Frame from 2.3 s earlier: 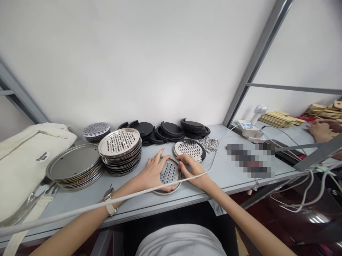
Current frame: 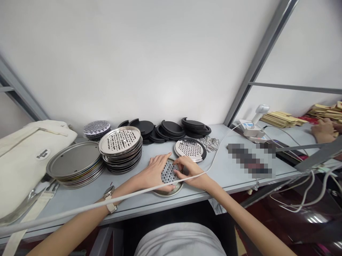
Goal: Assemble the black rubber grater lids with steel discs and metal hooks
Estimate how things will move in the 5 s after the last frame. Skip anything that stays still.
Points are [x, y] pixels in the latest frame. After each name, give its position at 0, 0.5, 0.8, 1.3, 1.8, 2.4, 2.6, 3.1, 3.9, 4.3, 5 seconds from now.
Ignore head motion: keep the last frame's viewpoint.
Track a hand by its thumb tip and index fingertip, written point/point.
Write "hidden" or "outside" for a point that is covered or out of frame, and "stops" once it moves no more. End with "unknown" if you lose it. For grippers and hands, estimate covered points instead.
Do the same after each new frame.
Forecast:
left hand: [173, 189]/[172, 154] [172, 196]/[177, 159] [171, 198]/[178, 160] [171, 197]/[177, 160] [171, 199]/[177, 161] [166, 210]/[178, 162] [167, 207]/[179, 162] [167, 206]/[179, 162] unknown
right hand: [176, 171]/[175, 167] [174, 180]/[173, 179] [174, 183]/[172, 180] [175, 188]/[174, 185] [172, 188]/[174, 187] [171, 186]/[176, 188] [171, 186]/[176, 189] [172, 188]/[174, 188] [175, 186]/[174, 189] stops

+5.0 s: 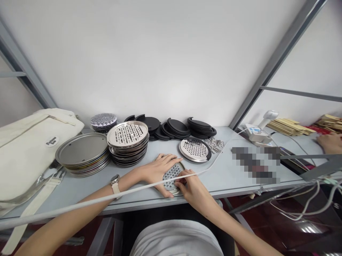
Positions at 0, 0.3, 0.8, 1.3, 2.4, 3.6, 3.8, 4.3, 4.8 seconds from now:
round metal plate with perforated insert: [170, 178] [170, 178] [170, 178] [169, 177] [170, 177] [171, 177] [171, 177] [175, 175] [176, 174]
left hand: [170, 200]/[184, 160] [170, 199]/[184, 160] [171, 198]/[184, 161] [172, 192]/[183, 162] [170, 191]/[183, 166] [164, 157]/[167, 158] [164, 158]/[167, 157] [169, 166]/[171, 158] [174, 169]/[181, 160]
right hand: [180, 182]/[178, 184] [179, 182]/[178, 184] [179, 182]/[177, 184] [178, 181]/[177, 182] [178, 181]/[177, 184] [185, 170]/[182, 170] [185, 167]/[182, 169] [178, 173]/[178, 160] [179, 170]/[179, 159]

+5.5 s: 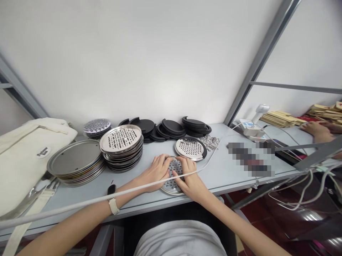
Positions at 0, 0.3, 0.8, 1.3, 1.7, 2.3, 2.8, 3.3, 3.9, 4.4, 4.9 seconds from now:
left hand: [170, 171]/[176, 162] [169, 169]/[174, 160] [171, 170]/[173, 161] [174, 171]/[175, 164] [174, 172]/[180, 166] [174, 172]/[181, 166] [174, 172]/[180, 164] [172, 170]/[179, 162] [161, 160]/[168, 156] [159, 162]/[166, 155] [163, 161]/[170, 159]
right hand: [174, 172]/[175, 159] [175, 171]/[176, 159] [176, 170]/[177, 159] [178, 169]/[177, 164] [178, 169]/[177, 165] [178, 169]/[178, 164] [180, 167]/[180, 158] [189, 169]/[189, 158] [182, 186]/[172, 178] [183, 181]/[173, 176] [189, 171]/[184, 157]

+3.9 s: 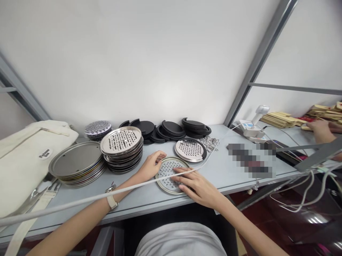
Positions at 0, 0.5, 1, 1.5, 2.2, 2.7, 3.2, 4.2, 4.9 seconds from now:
left hand: [161, 161]/[168, 157] [159, 163]/[166, 156] [163, 162]/[170, 161] [162, 164]/[169, 162] [162, 165]/[170, 162] [162, 165]/[170, 162] [161, 165]/[169, 161] [146, 143]/[142, 135] [134, 146]/[135, 146]
right hand: [181, 188]/[172, 179] [182, 182]/[172, 178] [188, 173]/[184, 159] [224, 146]/[239, 138] unknown

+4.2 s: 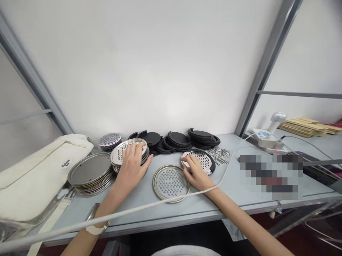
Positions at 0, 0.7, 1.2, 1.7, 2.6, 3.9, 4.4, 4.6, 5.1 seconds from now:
shiny steel grater disc: [129, 151] [129, 150] [127, 147] [174, 169] [170, 177] [170, 182] stops
left hand: [150, 155]/[147, 147] [139, 157]/[141, 158] [135, 153]/[137, 153] [161, 161]/[161, 162] [158, 179]/[154, 170] [171, 198]/[164, 175] [172, 198]/[164, 175] [172, 198]/[163, 173] [172, 197]/[164, 171]
right hand: [185, 166]/[180, 163] [184, 169]/[179, 166] [184, 168]/[179, 166] [198, 156]/[189, 160] [182, 163]/[180, 164] [178, 168]/[176, 168] [178, 170]/[172, 168] [177, 172]/[172, 167] [175, 174]/[172, 167]

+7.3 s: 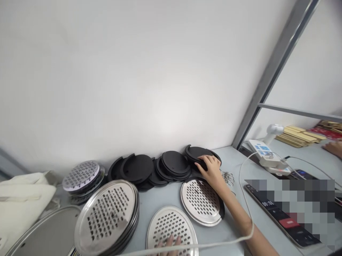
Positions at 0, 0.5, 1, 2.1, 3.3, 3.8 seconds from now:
shiny steel grater disc: [172, 237] [172, 237] [172, 237] [175, 231] [180, 237] [203, 238]
black rubber lid: [203, 156] [202, 153] [171, 186] outside hidden outside
right hand: [198, 162]/[198, 159] [199, 167]/[199, 162] [176, 210]/[173, 203] [198, 251]/[196, 235] [192, 243]/[201, 252] [220, 236]/[218, 239]

